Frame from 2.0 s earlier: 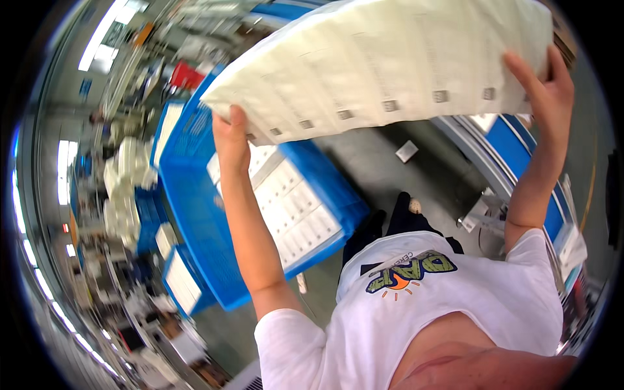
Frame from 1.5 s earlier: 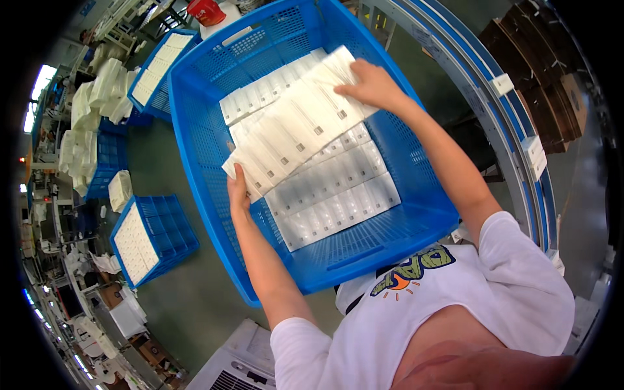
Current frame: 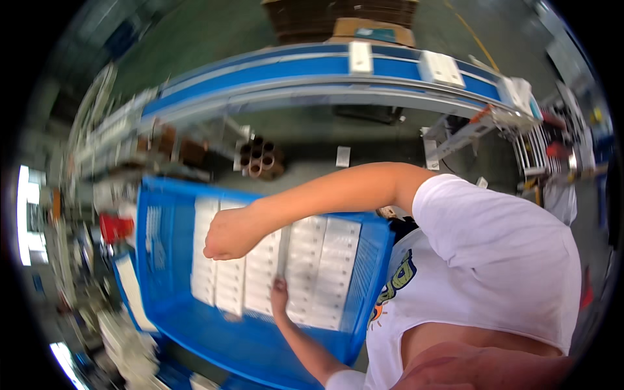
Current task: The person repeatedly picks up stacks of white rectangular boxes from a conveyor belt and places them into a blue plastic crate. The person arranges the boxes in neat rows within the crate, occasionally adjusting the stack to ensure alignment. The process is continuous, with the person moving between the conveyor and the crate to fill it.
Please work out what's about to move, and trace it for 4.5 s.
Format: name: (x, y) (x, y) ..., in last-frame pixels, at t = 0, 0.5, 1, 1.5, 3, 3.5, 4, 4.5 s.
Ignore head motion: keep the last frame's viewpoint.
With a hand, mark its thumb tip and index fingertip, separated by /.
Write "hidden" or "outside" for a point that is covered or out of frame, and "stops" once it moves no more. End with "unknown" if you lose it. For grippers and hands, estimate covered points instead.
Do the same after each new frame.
white tissue pack: (361, 58) (378, 39) (228, 249) (228, 297) (233, 293) hidden hidden hidden
row of white tissue packs: (441, 69) (441, 69) (441, 69) (441, 69) (441, 69) (441, 69) (491, 94) (473, 88)
left hand: (284, 280)/(280, 277) (290, 190)/(287, 177) (241, 245)/(234, 251) (239, 293)/(220, 295) (271, 273)/(274, 277) (388, 105)/(384, 93) (481, 90)/(475, 81) (460, 86)/(453, 74)
right hand: (221, 257)/(228, 248) (367, 54)/(373, 48) (297, 263)/(295, 257) (303, 180)/(321, 176) (296, 194)/(313, 191) (483, 82)/(483, 83) (515, 101)/(514, 99) (498, 94)/(494, 91)

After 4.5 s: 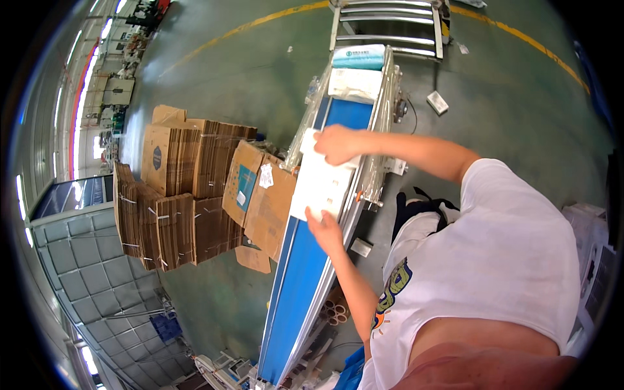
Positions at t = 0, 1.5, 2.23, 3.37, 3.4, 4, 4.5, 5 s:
row of white tissue packs: (325, 180) (307, 240) (337, 146) stops
white tissue pack: (438, 102) (438, 102) (438, 102) (438, 95) (438, 96) (499, 125) (459, 230) (342, 257)
left hand: (323, 212)/(307, 209) (304, 284)/(293, 283) (475, 242)/(470, 239) (477, 137)/(475, 134) (477, 138)/(475, 135) (485, 186)/(479, 187) (476, 249)/(460, 258) (348, 267)/(325, 284)
right hand: (335, 155)/(329, 151) (318, 237)/(317, 220) (456, 161)/(456, 154) (448, 102)/(444, 109) (448, 104)/(444, 110) (485, 147)/(490, 151) (449, 243)/(452, 234) (356, 233)/(358, 224)

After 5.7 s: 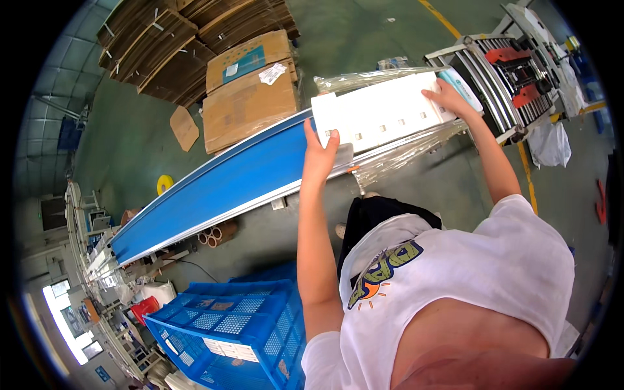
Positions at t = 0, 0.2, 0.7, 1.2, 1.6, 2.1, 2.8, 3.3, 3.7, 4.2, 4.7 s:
row of white tissue packs: (385, 112) (367, 118) (345, 128) (224, 178) (298, 134) stops
white tissue pack: (329, 122) (305, 132) (290, 149) (187, 199) (187, 200) hidden hidden hidden hidden hidden hidden
white tissue pack: (279, 204) (279, 204) (279, 204) (279, 204) (279, 204) (279, 204) (276, 200) (286, 236) (260, 265) (206, 279) (186, 280)
left hand: (333, 133)/(314, 122) (310, 144)/(295, 127) (288, 164)/(275, 156) (191, 204)/(177, 209) (184, 262)/(180, 262) (296, 228)/(295, 226) (288, 232)/(288, 228) (281, 243)/(285, 235) (251, 272)/(250, 267) (246, 267)/(223, 261) (206, 292)/(188, 276)
right hand: (423, 91)/(434, 81) (407, 101)/(417, 90) (392, 112)/(400, 101) (251, 173)/(266, 157) (232, 187)/(240, 186) (284, 218)/(286, 214) (282, 203)/(281, 204) (282, 230)/(288, 233) (260, 261)/(265, 263) (202, 258)/(204, 270) (187, 250)/(184, 252)

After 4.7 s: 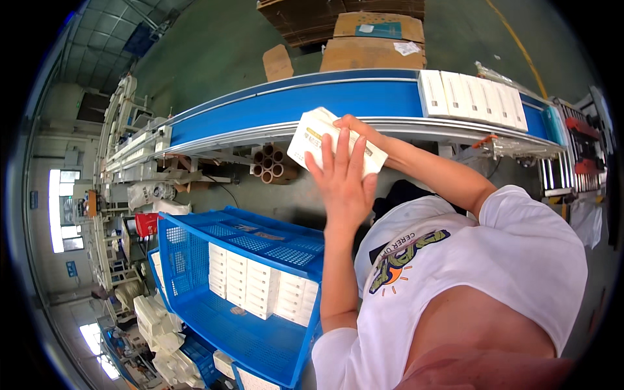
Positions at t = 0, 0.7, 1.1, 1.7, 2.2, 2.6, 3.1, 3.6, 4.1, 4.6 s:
row of white tissue packs: (471, 99) (471, 99) (471, 99) (492, 120) (496, 118) (483, 113) (504, 77) stops
white tissue pack: (331, 146) (396, 130) (450, 158) (445, 99) (457, 95) (389, 52) (455, 42) (458, 103) (494, 68) (443, 102)
left hand: (364, 169)/(345, 140) (373, 181)/(362, 148) (433, 168)/(448, 126) (445, 110)/(435, 92) (451, 88)/(469, 90) (398, 64)/(384, 36) (462, 61)/(441, 25) (462, 36)/(452, 14) (468, 162)/(476, 151) (464, 40)/(456, 35)
right hand: (336, 121)/(315, 129) (392, 120)/(387, 116) (450, 137)/(442, 143) (530, 109)/(532, 112) (532, 108)/(534, 112) (521, 106)/(519, 109) (497, 75)/(483, 59) (468, 70)/(450, 69) (512, 61)/(494, 51) (465, 80)/(452, 81)

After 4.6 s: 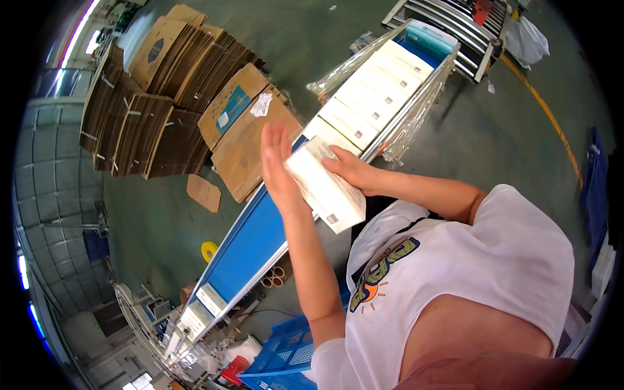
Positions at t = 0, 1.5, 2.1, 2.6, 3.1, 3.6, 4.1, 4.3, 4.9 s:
row of white tissue packs: (369, 97) (285, 196) (234, 265) (245, 252) (225, 278) (255, 244) (266, 224) (262, 228) (235, 381)
white tissue pack: (326, 185) (253, 240) (220, 288) hidden hidden hidden hidden hidden hidden
left hand: (280, 146)/(275, 124) (251, 243)/(243, 237) (221, 295)/(214, 295) (211, 311)/(203, 307) (209, 296)/(206, 294) (224, 270)/(228, 271) (233, 258)/(231, 257) (229, 262)/(229, 259) outside/(239, 389)
right hand: (321, 154)/(316, 152) (339, 147)/(345, 133) (283, 215)/(287, 196) (277, 223)/(280, 203) (274, 222)/(282, 207) (316, 169)/(321, 151) (314, 170)/(325, 148) (316, 167)/(325, 148) (210, 296)/(197, 264)

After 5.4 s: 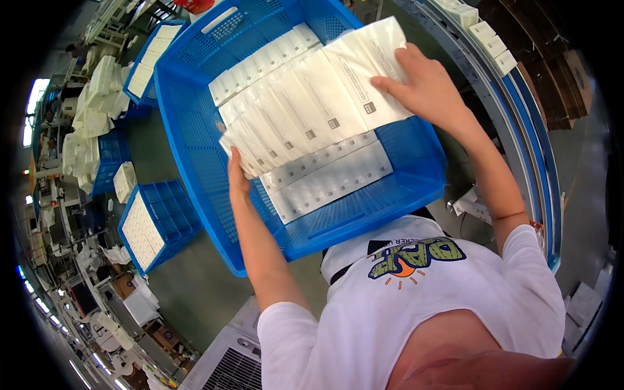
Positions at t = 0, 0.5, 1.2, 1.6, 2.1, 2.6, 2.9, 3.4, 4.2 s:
row of white tissue packs: (312, 102) (305, 144) (300, 143) (295, 143) (333, 140) (333, 140) hidden hidden hidden
row of white tissue packs: (492, 47) (492, 47) (492, 47) (492, 47) (492, 47) (492, 47) (540, 107) (553, 121) (556, 133)
white tissue pack: hidden hidden hidden hidden (484, 53) (484, 53) (484, 56) (481, 68) (504, 94)
white tissue pack: hidden hidden hidden hidden (433, 7) (433, 7) (433, 7) (433, 7) (442, 27)
left hand: (235, 147)/(242, 139) (262, 172)/(261, 173) (268, 179)/(257, 169) (310, 166)/(309, 168) (364, 148)/(363, 143) (355, 38)/(351, 48) (502, 64)/(496, 55) (499, 72)/(487, 56) (471, 35)/(452, 15)
right hand: (381, 80)/(401, 64) (354, 124)/(366, 114) (358, 141)/(362, 136) (334, 130)/(343, 128) (500, 134)/(508, 142) (540, 145)/(536, 152) (538, 134)/(534, 142) (547, 146)/(541, 151) (552, 162)/(548, 165)

